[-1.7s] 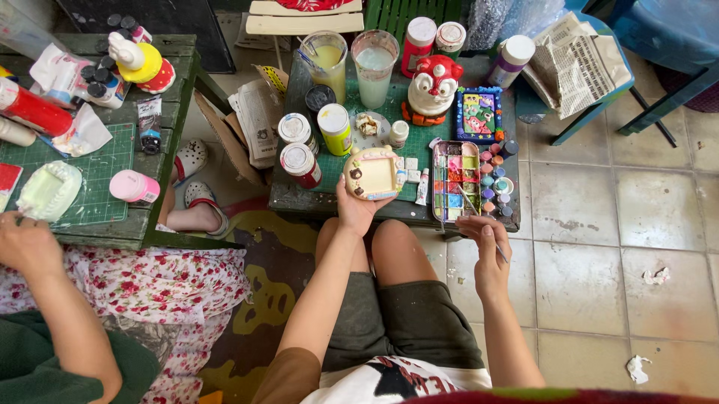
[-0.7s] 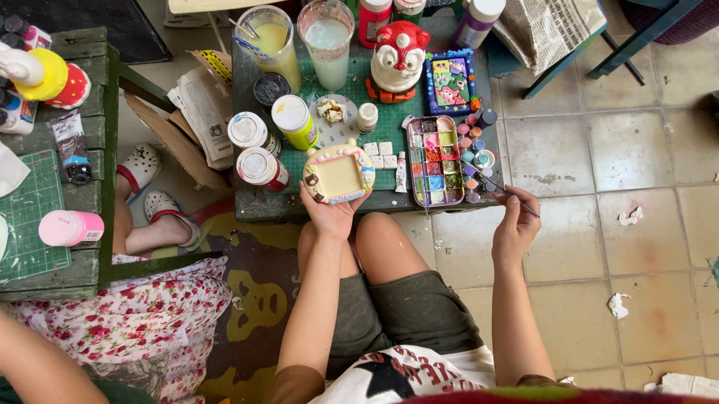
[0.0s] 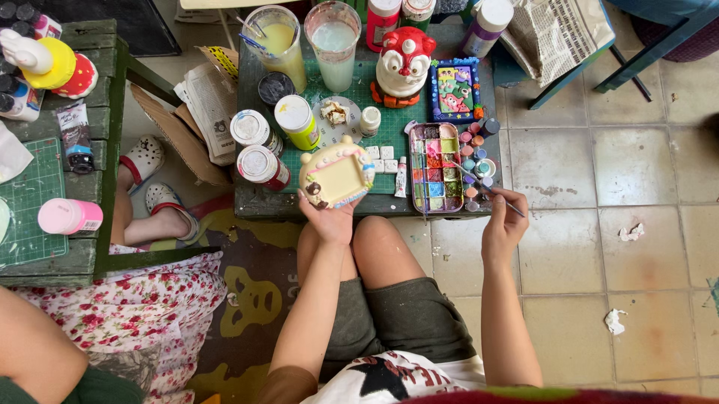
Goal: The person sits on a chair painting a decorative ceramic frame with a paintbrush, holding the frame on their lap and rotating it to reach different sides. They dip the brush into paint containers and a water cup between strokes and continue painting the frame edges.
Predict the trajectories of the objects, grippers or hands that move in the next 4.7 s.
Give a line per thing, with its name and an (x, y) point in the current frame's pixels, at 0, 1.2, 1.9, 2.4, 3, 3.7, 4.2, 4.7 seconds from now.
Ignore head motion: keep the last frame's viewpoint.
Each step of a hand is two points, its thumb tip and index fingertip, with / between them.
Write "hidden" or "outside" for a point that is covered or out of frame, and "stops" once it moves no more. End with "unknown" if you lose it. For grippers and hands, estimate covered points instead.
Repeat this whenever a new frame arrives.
cream ceramic picture frame: (336, 177) (334, 179) (352, 182) (358, 183) (356, 181) (346, 179) stops
thin blue-handled paintbrush: (486, 187) (479, 166) (360, 40) outside outside (460, 37) (361, 117) (354, 109)
left hand: (297, 190)/(322, 161) (304, 191)/(320, 173) (323, 188)/(343, 176) (328, 187)/(348, 175) (325, 185)/(346, 173) (314, 189)/(333, 171) stops
right hand: (499, 196)/(496, 191) (482, 164)/(484, 163) (369, 31)/(371, 30) outside/(397, 5) (378, 8)/(390, 10) (485, 41)/(491, 47) (375, 118)/(377, 112) (355, 101)/(367, 99)

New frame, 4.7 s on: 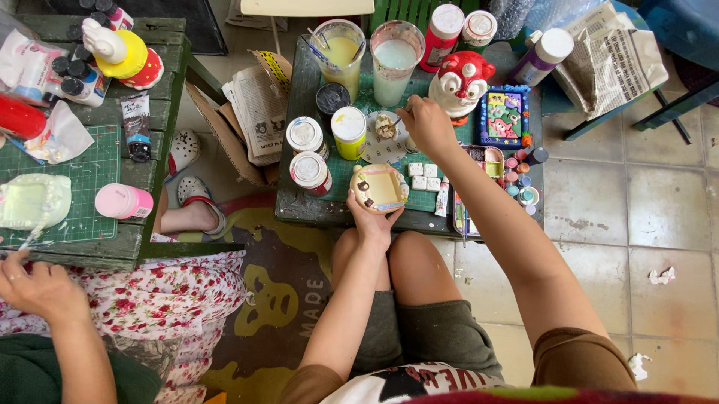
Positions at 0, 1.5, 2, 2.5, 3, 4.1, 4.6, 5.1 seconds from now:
cream ceramic picture frame: (379, 187) (369, 185) (359, 181) stops
thin blue-handled paintbrush: (398, 120) (502, 238) (550, 215) (406, 113) (426, 103) (422, 238) (410, 263) (409, 251)
neon yellow paint jar: (349, 138) (349, 138) (349, 138) (349, 138) (357, 154) (393, 345) (383, 348) (384, 345)
white lid of the yellow paint jar: (348, 122) (348, 122) (348, 122) (348, 122) (376, 145) (438, 330) (427, 337) (426, 327)
left hand: (348, 192)/(370, 179) (332, 187)/(353, 172) (329, 191)/(334, 187) (349, 195)/(325, 194) (390, 191)/(337, 177) (372, 341)/(395, 325) (357, 332)/(384, 332) (354, 322)/(385, 338)
right hand: (399, 113)/(411, 113) (511, 245)/(510, 240) (555, 232)/(539, 225) (367, 160)/(387, 152) (362, 155)/(391, 132) (422, 341)/(429, 296) (416, 351)/(436, 316) (422, 343)/(437, 308)

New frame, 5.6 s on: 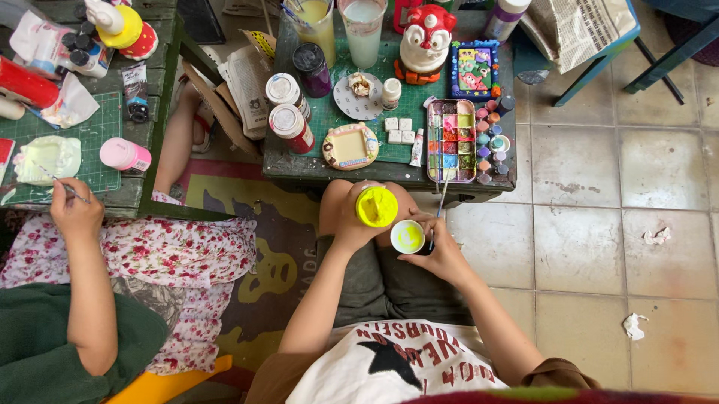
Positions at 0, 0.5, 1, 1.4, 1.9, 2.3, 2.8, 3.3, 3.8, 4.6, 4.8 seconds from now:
thin blue-handled paintbrush: (440, 206) (455, 208) (432, 216) (434, 221) (448, 241) (408, 227) (417, 227) (512, 206) (477, 187) stops
white lid of the yellow paint jar: (408, 237) (447, 235) (426, 223) (390, 235) (383, 243) stops
left hand: (392, 223)/(372, 188) (395, 205)/(371, 181) (392, 203)/(362, 178) (393, 200)/(362, 178) (387, 196)/(366, 180) (392, 199)/(371, 183) (389, 199)/(373, 183) (386, 199)/(366, 183) (382, 203)/(362, 184) stops
right hand: (400, 254)/(424, 229) (429, 233)/(449, 229) (409, 242)/(422, 250) (425, 260)/(425, 259) (465, 240)/(458, 239) (416, 235)/(410, 224) (427, 232)/(420, 226) (534, 215)/(525, 209) (480, 187)/(477, 182) stops

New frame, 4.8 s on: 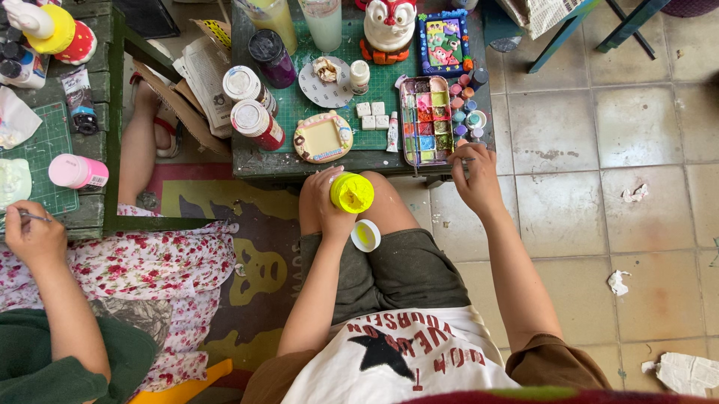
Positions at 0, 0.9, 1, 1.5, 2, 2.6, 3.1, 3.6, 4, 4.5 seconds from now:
thin blue-handled paintbrush: (452, 160) (454, 161) (455, 161) (447, 163) (450, 161) (463, 150) (465, 160) (466, 159) (473, 137) (476, 149)
right hand: (455, 162)/(452, 159) (463, 159)/(459, 158) (460, 161)/(456, 156) (454, 168)/(449, 163) (457, 162)/(451, 161) (470, 147)/(468, 149) (471, 166)/(475, 153) (484, 167)/(492, 155) (499, 153)/(497, 149) (515, 153)/(504, 152)

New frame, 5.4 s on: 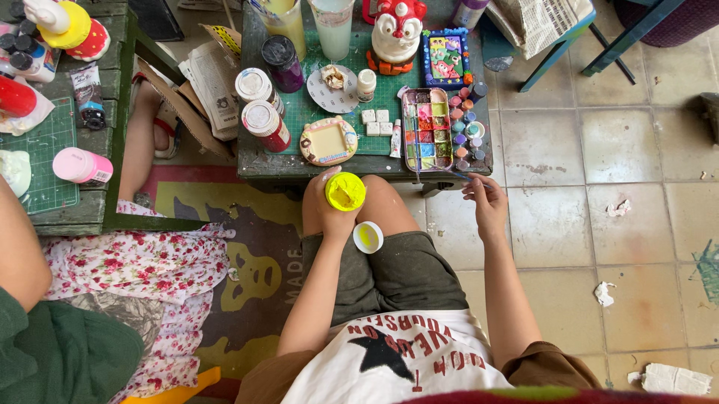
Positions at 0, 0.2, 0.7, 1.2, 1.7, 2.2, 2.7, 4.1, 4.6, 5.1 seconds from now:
thin blue-handled paintbrush: (456, 174) (459, 171) (437, 190) (367, 210) (408, 159) (385, 143) (379, 153) (410, 150) (387, 151) (383, 128)
neon yellow paint jar: (345, 192) (343, 191) (334, 189) (307, 209) (332, 200) (376, 197) (382, 209) (389, 231) (392, 195) (403, 181)
white lid of the yellow paint jar: (367, 237) (367, 237) (367, 237) (363, 231) (378, 225) (398, 212) (412, 225) (432, 246) (424, 190) (428, 183)
left hand: (365, 191)/(333, 173) (364, 190)/(332, 173) (361, 186)/(325, 171) (332, 205)/(307, 194) (356, 211)/(331, 184) (386, 218)/(368, 173) (386, 222)/(373, 185) (376, 214)/(426, 221) (404, 194)/(416, 178) (416, 189)/(395, 147)
right hand: (477, 181)/(470, 177) (489, 179)/(479, 176) (438, 211)/(430, 219) (371, 243)/(371, 213) (381, 218)/(403, 190) (381, 172)/(401, 163) (394, 181)/(405, 169) (422, 199)/(416, 188) (406, 164)/(409, 152) (399, 153)/(418, 144)

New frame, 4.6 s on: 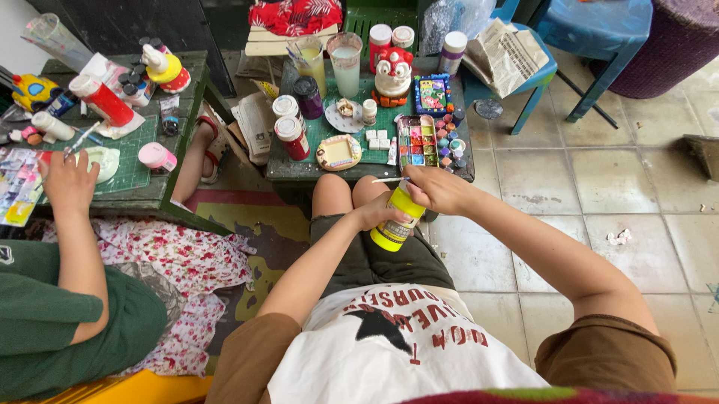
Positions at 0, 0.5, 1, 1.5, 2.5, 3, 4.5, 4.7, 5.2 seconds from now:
thin blue-handled paintbrush: (392, 180) (388, 161) (390, 168) (395, 189) (472, 199) (509, 224) (398, 164) (404, 178) (465, 198)
neon yellow paint jar: (398, 219) (407, 207) (398, 220) (390, 226) (329, 146) (321, 136) (312, 131) stops
white lid of the yellow paint jar: (413, 190) (416, 185) (413, 192) (409, 200) (332, 139) (318, 130) (307, 118) stops
left hand: (408, 219)/(419, 209) (419, 216)/(401, 183) (423, 229)/(424, 207) (421, 241)/(423, 212) (348, 167)/(325, 137) (328, 153)/(302, 130) (336, 191)/(323, 177) (335, 216)/(321, 189) (349, 219)/(351, 189)
right hand: (408, 189)/(411, 181) (402, 180)/(418, 175) (401, 199)/(415, 188) (404, 202)/(410, 196) (459, 206)/(449, 211) (506, 234)/(498, 251) (371, 191)/(381, 188) (383, 205)/(398, 208) (478, 221)/(471, 220)

